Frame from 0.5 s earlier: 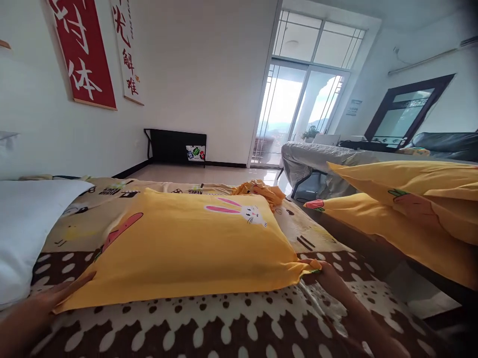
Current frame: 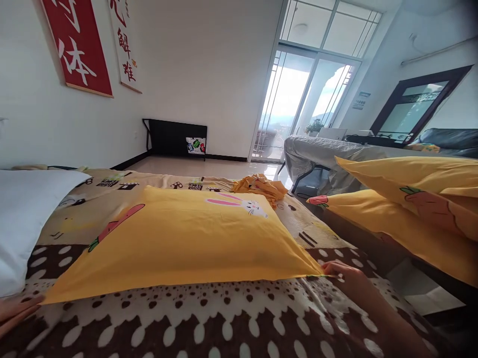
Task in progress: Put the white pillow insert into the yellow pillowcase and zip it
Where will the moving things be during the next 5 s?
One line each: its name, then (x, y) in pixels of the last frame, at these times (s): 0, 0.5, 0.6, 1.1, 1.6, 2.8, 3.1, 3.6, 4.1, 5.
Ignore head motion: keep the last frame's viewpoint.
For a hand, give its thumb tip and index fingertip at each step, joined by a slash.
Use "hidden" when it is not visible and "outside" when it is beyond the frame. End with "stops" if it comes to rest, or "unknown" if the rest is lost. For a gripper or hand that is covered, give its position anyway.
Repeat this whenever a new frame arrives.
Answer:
yellow pillow with rabbit and carrot print: hidden (201, 239) (199, 238) (192, 244) (189, 242) (184, 241) (179, 240) (179, 244) (179, 240) (192, 241)

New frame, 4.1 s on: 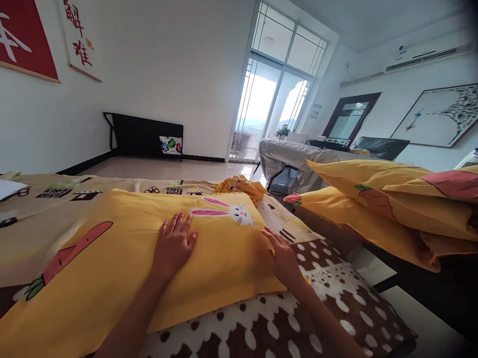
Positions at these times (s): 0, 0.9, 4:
yellow pillow with rabbit and carrot print: (161, 259) (177, 257) (196, 299)
left hand: (194, 233)/(193, 217) (170, 231)/(167, 217) (171, 221)/(168, 224)
right hand: (266, 245)/(257, 228) (217, 221)/(217, 210) (224, 212)/(224, 218)

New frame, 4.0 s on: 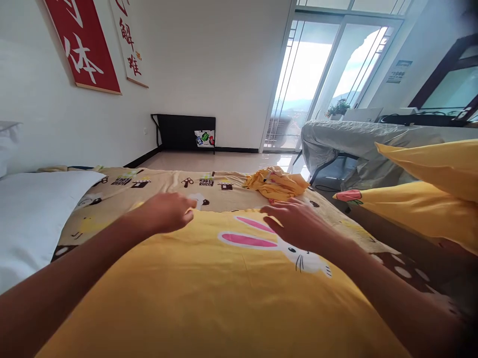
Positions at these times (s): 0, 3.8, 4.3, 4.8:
yellow pillow with rabbit and carrot print: (220, 288) (214, 264) (214, 272) (216, 265)
left hand: (199, 211)/(197, 213) (218, 246)/(219, 231) (153, 237)/(160, 234) (218, 222)/(217, 225)
right hand: (252, 207)/(252, 213) (241, 244)/(234, 228) (279, 227)/(275, 228) (218, 224)/(221, 229)

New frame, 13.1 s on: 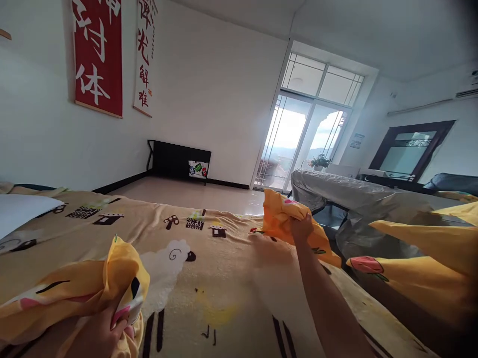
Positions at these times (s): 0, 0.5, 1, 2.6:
empty yellow printed pillowcase: hidden hidden (210, 335) (125, 354)
empty yellow printed pillowcase: (291, 224) (280, 237) (291, 248) (291, 248)
right hand: (294, 217)/(304, 212) (284, 268)/(285, 259) unknown

